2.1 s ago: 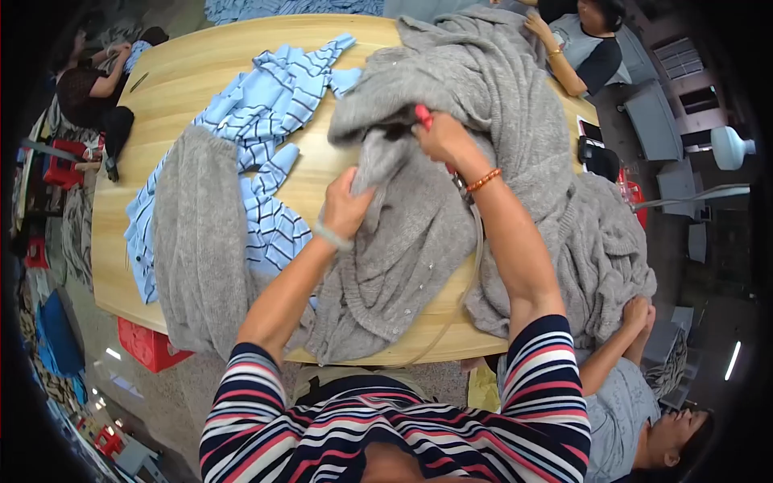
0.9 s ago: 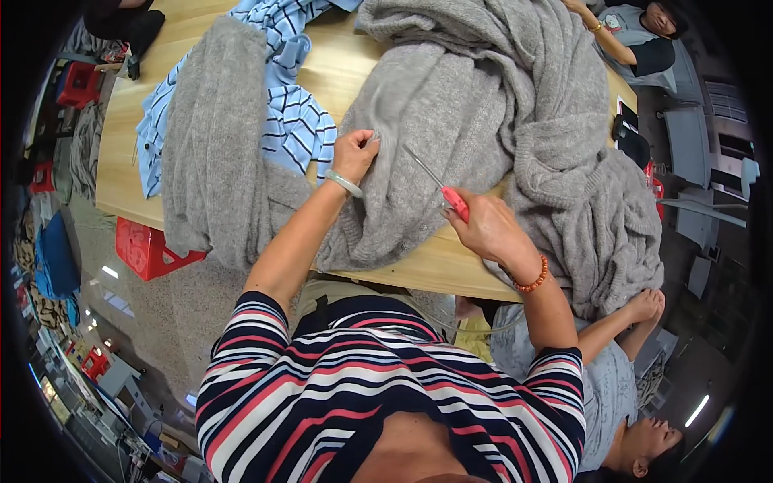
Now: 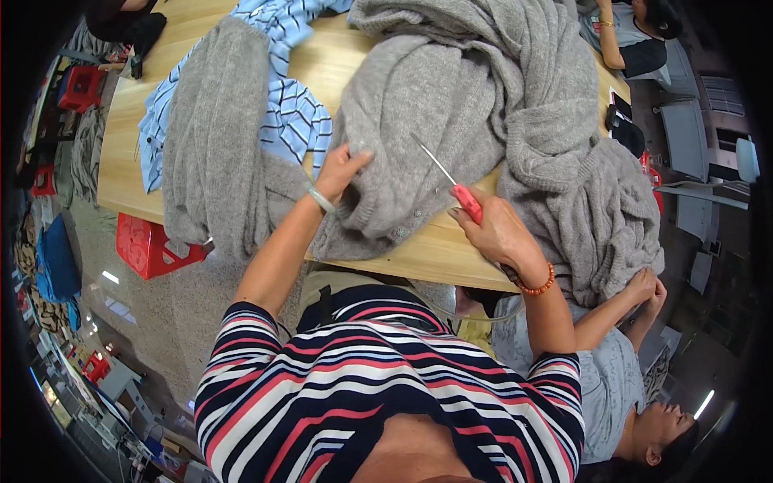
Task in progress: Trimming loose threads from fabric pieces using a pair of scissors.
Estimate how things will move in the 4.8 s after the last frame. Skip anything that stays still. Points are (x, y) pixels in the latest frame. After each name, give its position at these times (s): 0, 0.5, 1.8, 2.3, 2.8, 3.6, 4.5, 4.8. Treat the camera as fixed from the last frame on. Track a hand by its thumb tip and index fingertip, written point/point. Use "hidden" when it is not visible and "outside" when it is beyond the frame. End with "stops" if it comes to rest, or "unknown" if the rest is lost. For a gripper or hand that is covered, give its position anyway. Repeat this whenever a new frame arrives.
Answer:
red-handled tool with metal tip: (465, 199) (444, 230) (486, 222) (481, 219) (495, 180) (438, 178) (451, 248) (421, 270)
gray knit cardigan: (417, 139) (416, 135) (402, 159) (426, 130) (165, 107) (215, 141) (206, 161) (206, 161)
left hand: (368, 152)/(370, 145) (370, 178)/(374, 169) (320, 162)/(338, 145) (372, 183)/(384, 163) unknown
right hand: (455, 212)/(461, 196) (440, 246)/(445, 226) (478, 230)/(483, 217) (475, 228)/(481, 215) (481, 178)/(486, 168) (430, 185)/(442, 165) (446, 261)/(453, 250) (426, 281)/(431, 267)

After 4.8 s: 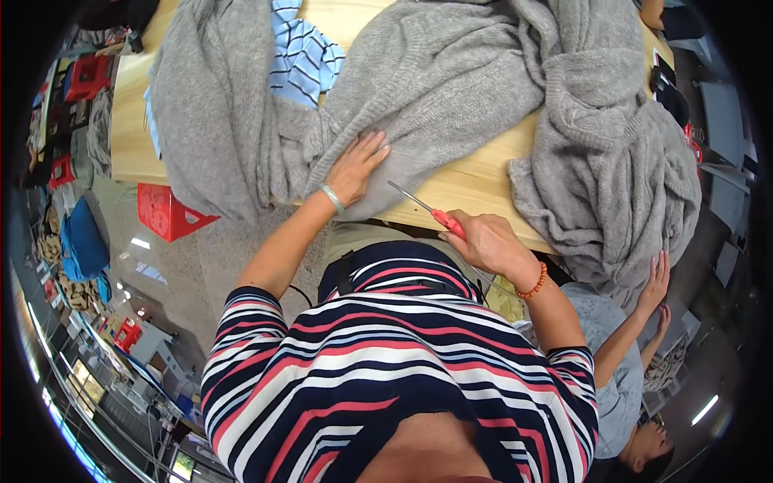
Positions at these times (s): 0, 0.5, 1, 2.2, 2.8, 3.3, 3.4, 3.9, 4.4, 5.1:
red-handled tool with metal tip: (446, 222) (455, 214) (492, 196) (446, 261) (397, 263) (409, 286) (405, 284) (408, 250) (508, 180) (485, 197)
gray knit cardigan: (417, 103) (405, 93) (418, 94) (402, 97) (403, 112) (397, 129) (404, 130) (420, 112) (423, 102) (414, 106)
left hand: (377, 172)/(387, 144) (361, 205)/(365, 187) (446, 176)/(454, 147) (408, 200)/(428, 177) (350, 154)/(363, 147) (354, 184)/(358, 174) (339, 180)/(342, 171) (363, 176)/(364, 160) (424, 13)/(396, 6) (412, 176)/(427, 141)
right hand: (451, 235)/(457, 219) (452, 230)/(454, 206) (488, 207)/(494, 187) (447, 273)/(455, 258) (397, 278)/(406, 264) (403, 296)/(410, 278) (399, 295)/(406, 277) (404, 261)/(413, 241) (500, 189)/(510, 170) (479, 206)/(489, 189)

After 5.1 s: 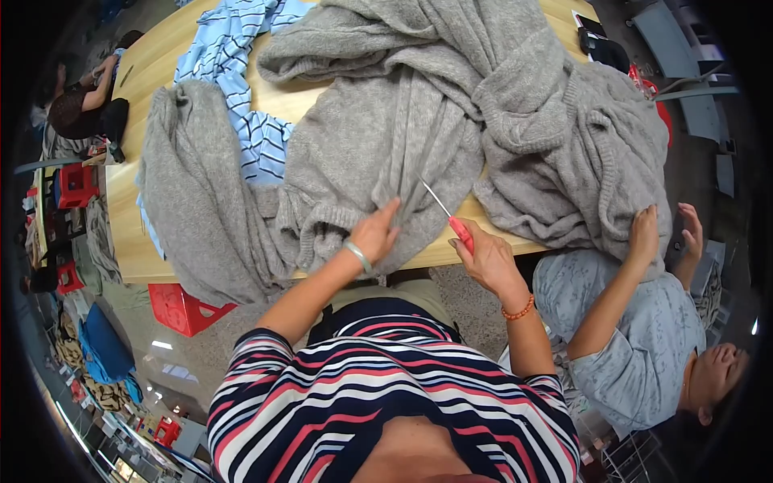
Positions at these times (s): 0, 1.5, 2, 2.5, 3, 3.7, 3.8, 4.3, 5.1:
red-handled tool with metal tip: (460, 231) (467, 222) (471, 205) (458, 150) (447, 173) (449, 172) (450, 180) (447, 165) (460, 185)
gray knit cardigan: (374, 169) (378, 171) (378, 173) (387, 159) (378, 174) (382, 171) (382, 170) (385, 164) (389, 169)
left hand: (395, 232)/(397, 196) (402, 184)/(401, 179) (398, 108)/(370, 89) (393, 100)/(395, 101) (379, 108)/(381, 108) (384, 119)/(386, 117) (380, 120)/(383, 118) (388, 121)/(394, 116) (384, 150)/(382, 134)
right hand: (457, 241)/(462, 222) (469, 233)/(473, 221) (468, 216)/(470, 197) (462, 162)/(468, 153) (450, 182)/(457, 173) (449, 189)/(455, 178) (452, 192)/(458, 181) (447, 175)/(456, 167) (461, 200)/(466, 188)

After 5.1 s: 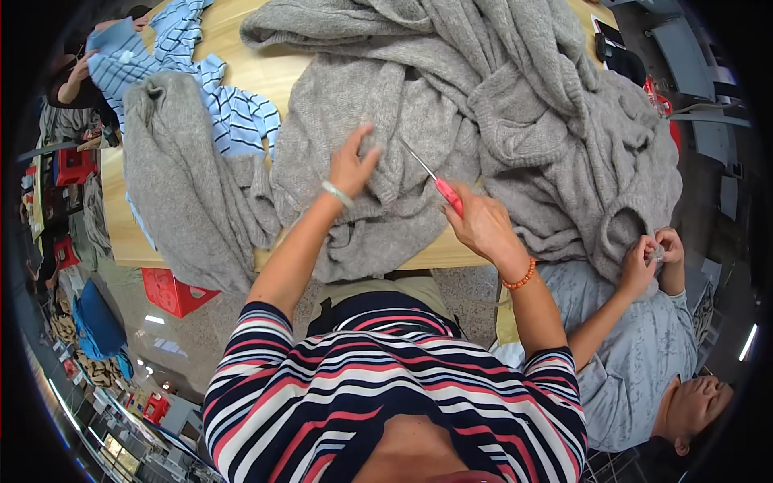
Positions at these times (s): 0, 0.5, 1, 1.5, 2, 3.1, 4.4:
red-handled tool with metal tip: (447, 193) (460, 225) (470, 196) (363, 140) hidden (605, 75) (439, 181)
gray knit cardigan: (374, 169) (374, 164) (378, 164) (188, 293) (145, 303) (177, 174) (177, 174)
gray knit cardigan: (489, 48) (489, 48) (489, 48) (489, 48) (489, 48) outside (389, 80)
left hand: (371, 148)/(370, 130) (362, 209)/(358, 171) (334, 195)/(348, 179) (111, 283)/(122, 216) (37, 260)/(36, 246) (226, 82)/(200, 59) (325, 101)/(293, 57)
right hand: (447, 209)/(454, 196) (457, 237)/(460, 216) (462, 209)/(466, 187) (369, 168)/(357, 141) (315, 379)/(313, 393) (593, 72)/(594, 76) (421, 188)/(426, 181)

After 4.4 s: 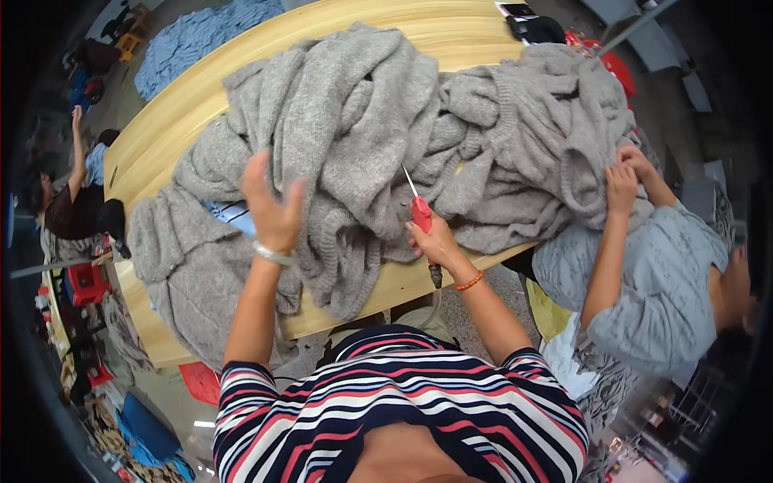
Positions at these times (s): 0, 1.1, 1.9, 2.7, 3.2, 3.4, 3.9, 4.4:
red-handled tool with metal tip: (422, 213) (398, 140) (433, 224) (403, 246) (423, 229) (429, 222) (425, 233) (424, 233)
gray knit cardigan: (344, 145) (315, 136) (308, 171) (295, 191) (279, 194) (294, 178) stops
left hand: (303, 179)/(266, 151) (355, 150)/(353, 108) (337, 195)/(335, 165) (321, 176)/(314, 146) (332, 153)/(335, 156) (331, 143)/(335, 141) (354, 165)/(350, 162) (355, 165)/(355, 162)
right hand: (409, 224)/(411, 216) (391, 154)/(393, 129) (432, 239)/(428, 214) (402, 262)/(400, 234) (418, 245)/(417, 217) (425, 235)/(427, 208) (424, 248)/(423, 223) (423, 248)/(421, 223)

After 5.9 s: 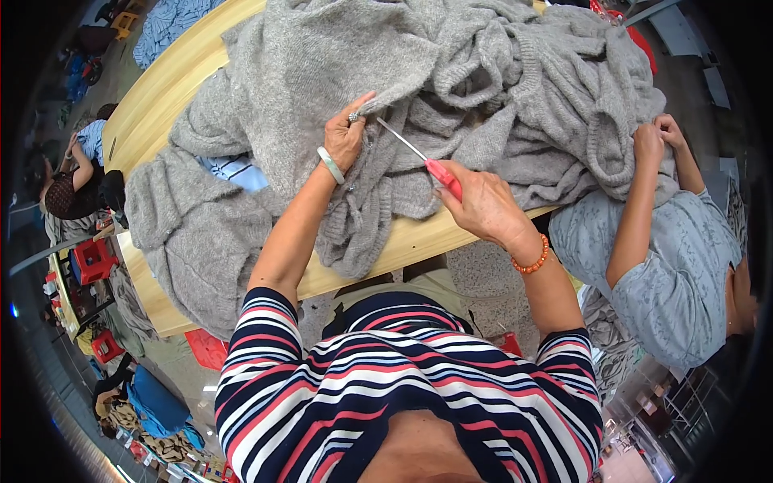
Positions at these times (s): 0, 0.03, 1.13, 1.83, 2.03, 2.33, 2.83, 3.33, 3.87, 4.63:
red-handled tool with metal tip: (441, 176) (441, 179) (442, 213) (422, 240) (427, 244) (412, 261) (433, 240) (439, 227) (425, 195) (410, 226)
gray knit cardigan: (332, 97) (331, 97) (338, 121) (332, 139) (331, 138) (331, 141) (320, 152) (324, 121) (327, 121) (319, 134)
left hand: (362, 120)/(375, 97) (363, 119)/(375, 96) (356, 171)/(341, 141) (346, 191)/(334, 170) (335, 215)/(315, 192) (331, 211)/(327, 200) (229, 165)/(228, 157) (341, 150)/(327, 127) (350, 137)/(350, 136) (316, 192)/(314, 187)
right hand: (441, 190)/(440, 166) (441, 192)/(440, 168) (440, 225)/(438, 199) (423, 254)/(419, 227) (426, 258)/(423, 232) (417, 276)/(411, 251) (430, 254)/(426, 228) (437, 237)/(436, 211) (427, 211)/(426, 188) (412, 241)/(410, 215)

